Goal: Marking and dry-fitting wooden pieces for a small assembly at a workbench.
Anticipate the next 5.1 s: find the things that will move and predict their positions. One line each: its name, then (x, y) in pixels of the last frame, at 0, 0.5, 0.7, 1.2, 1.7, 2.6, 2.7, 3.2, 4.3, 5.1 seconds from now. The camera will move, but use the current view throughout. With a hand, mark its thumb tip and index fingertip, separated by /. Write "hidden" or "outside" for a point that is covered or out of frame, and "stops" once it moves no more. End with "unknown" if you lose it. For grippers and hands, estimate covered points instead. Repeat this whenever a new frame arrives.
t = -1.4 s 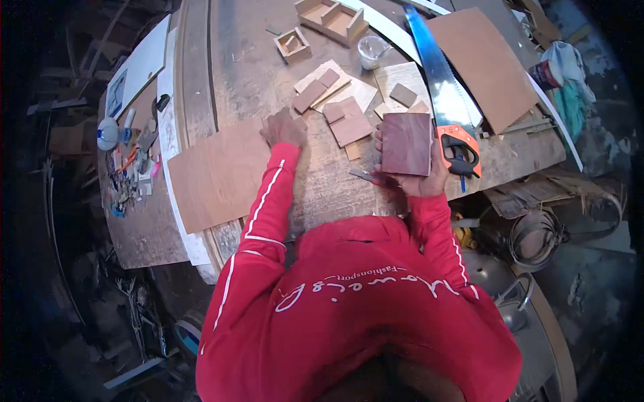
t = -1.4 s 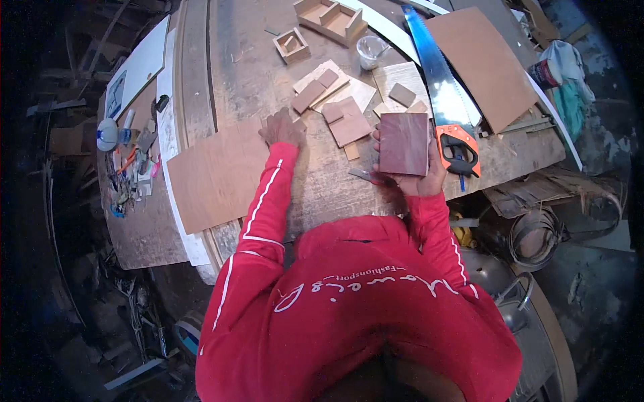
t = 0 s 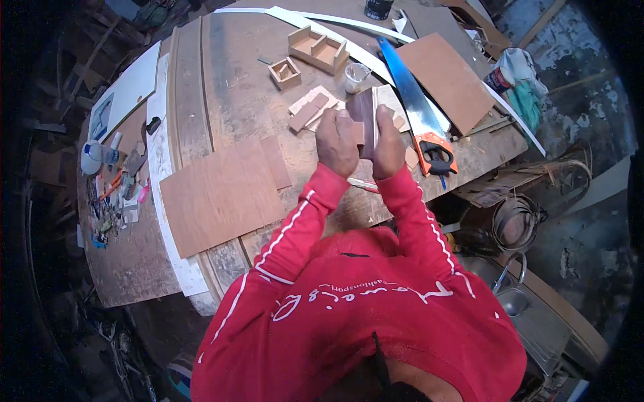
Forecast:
wooden sanding block with dark sandpaper face: (364, 121) (364, 116) (359, 109) (369, 126) (366, 124) (379, 112) (373, 126) (356, 129) (367, 128) (375, 117)
stack of small plywood squares: (355, 133) (366, 117) (374, 122) (359, 106) (366, 118) (370, 107) (362, 102) hidden (367, 116) (360, 115)
right hand: (383, 116)/(360, 123) (366, 119)/(364, 105) (371, 97)/(358, 100) (386, 117)/(366, 125) (380, 117)/(363, 126) (397, 101)/(375, 114) (391, 113)/(370, 123) (372, 116)/(368, 101) (384, 117)/(364, 118) (378, 120)/(380, 105)

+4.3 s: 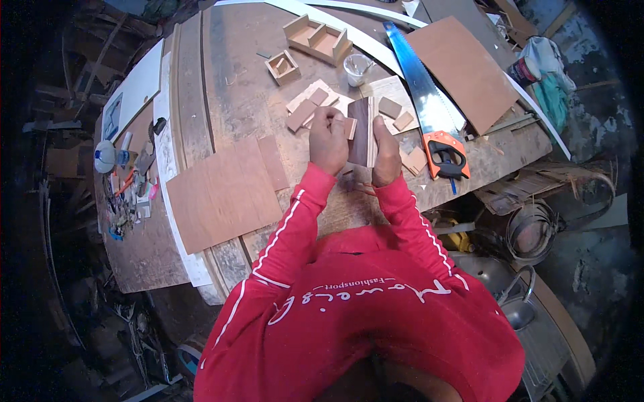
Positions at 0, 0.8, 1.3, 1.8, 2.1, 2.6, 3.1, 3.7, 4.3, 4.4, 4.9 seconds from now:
wooden sanding block with dark sandpaper face: (361, 132) (373, 118) (352, 138) (355, 119) (357, 127) (359, 123) (354, 115) (355, 119) (352, 123) (370, 94) (386, 139)
stack of small plywood squares: (348, 129) (337, 129) (332, 122) (333, 124) (338, 128) (346, 134) (344, 127) (345, 123) (341, 118) (365, 141) (336, 128)
left hand: (341, 113)/(336, 116) (326, 125)/(340, 121) (335, 121)/(342, 121) (327, 123)/(333, 124) (333, 129)/(335, 125) (342, 132)/(341, 125) (329, 108)/(331, 115) (331, 105)/(330, 111) (330, 101)/(331, 109) (350, 112)/(348, 122) (325, 111)/(333, 113)
right hand: (380, 120)/(359, 120) (376, 122)/(380, 103) (354, 137)/(361, 114) (355, 127)/(360, 105) (361, 124)/(364, 105) (376, 111)/(357, 110) (361, 109)/(354, 99) (364, 107)/(351, 117) (358, 104)/(353, 109) (380, 85)/(368, 95) (399, 124)/(383, 126)

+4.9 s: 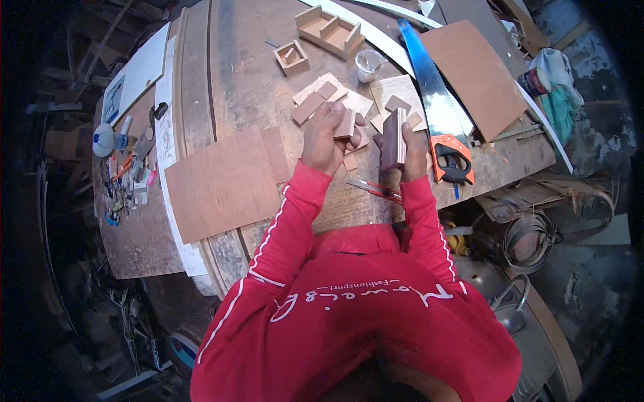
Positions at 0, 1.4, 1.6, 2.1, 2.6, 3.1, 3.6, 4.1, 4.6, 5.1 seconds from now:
wooden sanding block with dark sandpaper face: (393, 139) (377, 153) (377, 154) (376, 155) (356, 138) (380, 133) (409, 142) (420, 145) stops
stack of small plywood squares: (345, 125) (328, 127) (333, 125) (331, 122) (346, 142) (368, 164) (337, 163) hidden hidden hidden
pinkish-brown plywood square: hidden (342, 125) (342, 125) (342, 125) (342, 125) (342, 125) (342, 125) (342, 125) (338, 134) (335, 139)
left hand: (335, 107)/(343, 109) (340, 130)/(330, 125) (337, 126)/(329, 120) (335, 128)/(323, 116) (329, 126)/(328, 126) (363, 148)/(363, 150) (330, 148)/(330, 149) (324, 152)/(319, 152) (325, 139)/(320, 135) (323, 144)/(317, 138)
right hand: (408, 125)/(391, 126) (396, 141)/(380, 142) (395, 142)/(379, 143) (398, 144)/(379, 141) (353, 141)/(353, 126) (381, 123)/(383, 113) (403, 154)/(418, 132) (369, 115)/(372, 95) (361, 110)/(368, 102) (360, 105)/(367, 107)

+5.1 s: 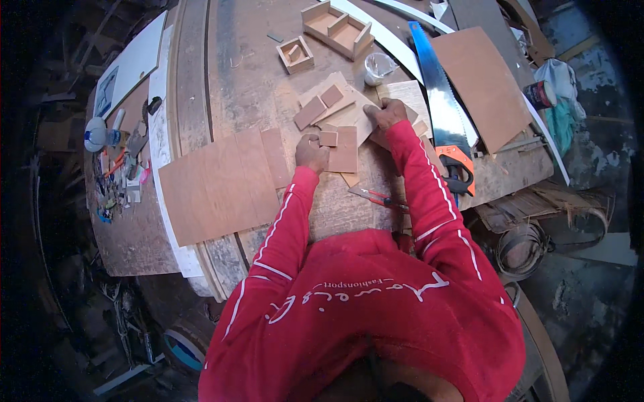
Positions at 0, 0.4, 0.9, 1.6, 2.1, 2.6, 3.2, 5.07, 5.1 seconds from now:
pale plywood panel marked ATS: (352, 113) (347, 115) (359, 112) (339, 153) (341, 153) (341, 143) (317, 105) (332, 97) (332, 97)
pinkish-brown plywood square: (341, 149) (321, 149) stops
left hand: (324, 147)/(318, 140) (307, 131)/(297, 125) (325, 125)/(322, 126) (321, 154)/(319, 137) (318, 162)/(321, 152) (320, 164)/(325, 157) (300, 135)/(299, 114) (385, 115)/(372, 90) (385, 115)/(371, 88)
right hand: (365, 109)/(372, 111) (372, 107)/(374, 103) (390, 147)/(387, 130) (373, 150)/(374, 141) (384, 142)/(378, 139) (376, 141)/(371, 136) (382, 141)/(384, 129) (463, 189)/(464, 185) (463, 189)/(464, 184)

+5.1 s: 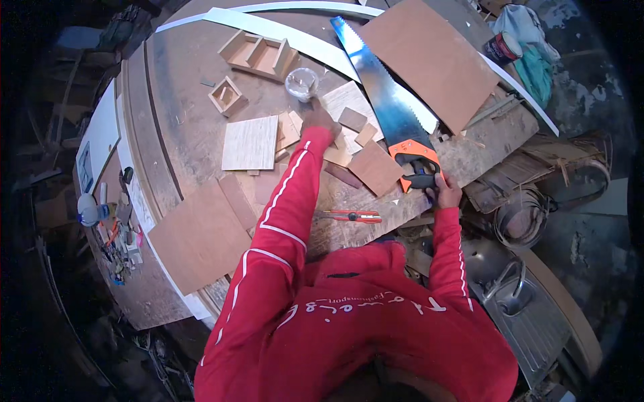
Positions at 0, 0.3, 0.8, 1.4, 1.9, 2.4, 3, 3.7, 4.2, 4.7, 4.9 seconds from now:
pale plywood panel with pencil line: (350, 111) (352, 117) (350, 125) (337, 151) (332, 157) (251, 145) stops
hand saw with orange handle: (393, 112) (394, 111) (394, 111) (395, 110) (395, 110) (395, 110) (400, 108) (431, 91) (429, 90) (428, 80) (428, 80)
narrow pale plywood rectangle: hidden hidden hidden hidden (380, 126) (380, 126) (380, 126) (380, 126) (395, 131) (384, 128) (369, 120)
left hand: (333, 126)/(312, 101) (340, 131)/(311, 102) (326, 124)/(317, 119) (331, 186)/(334, 176) (302, 196)/(296, 186) (241, 161)/(245, 163) (264, 149)/(258, 152) (370, 112)/(358, 98) (379, 118)/(371, 107) (361, 111)/(350, 108) (343, 109)/(338, 107)
right hand: (437, 177)/(438, 171) (439, 174)/(440, 169) (439, 172)/(440, 167) (430, 162)/(425, 159) (363, 176)/(358, 162) (410, 166)/(418, 158) (438, 171)/(443, 171) (471, 157)/(466, 155) (468, 155)/(464, 152) (468, 141)/(465, 142) (462, 145)/(461, 146)

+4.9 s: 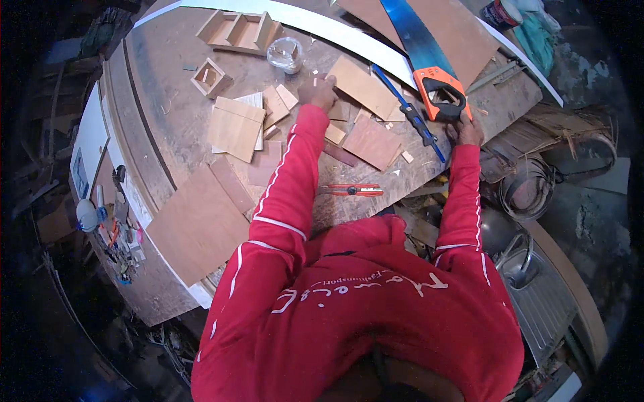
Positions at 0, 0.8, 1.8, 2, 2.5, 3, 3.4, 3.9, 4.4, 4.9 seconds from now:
stack of small plywood squares: hidden hidden hidden hidden hidden hidden hidden (276, 185) (289, 188) (300, 189)
pale plywood panel with pencil line: (235, 129) (235, 129) (241, 121) (233, 128) (294, 173) (299, 208) (301, 213) (300, 214) (302, 231) (302, 231)
narrow pale plywood rectangle: (363, 87) (359, 139) (385, 82) stops
left hand: (334, 79)/(329, 77) (336, 186)/(342, 173) (249, 147)/(248, 150) (245, 153)/(243, 155) (294, 216)/(288, 209) (278, 214)/(262, 206) (282, 207)/(269, 186) (279, 193)/(260, 177) (289, 195)/(267, 185) (303, 194)/(278, 176)
right hand: (463, 111)/(462, 113) (375, 144)/(370, 136) (402, 67)/(395, 68) (352, 100)/(346, 97) (312, 174)/(313, 158) (315, 211)/(313, 195) (316, 214)/(319, 211) (321, 198)/(320, 192) (306, 199)/(298, 180) (310, 189)/(306, 178)

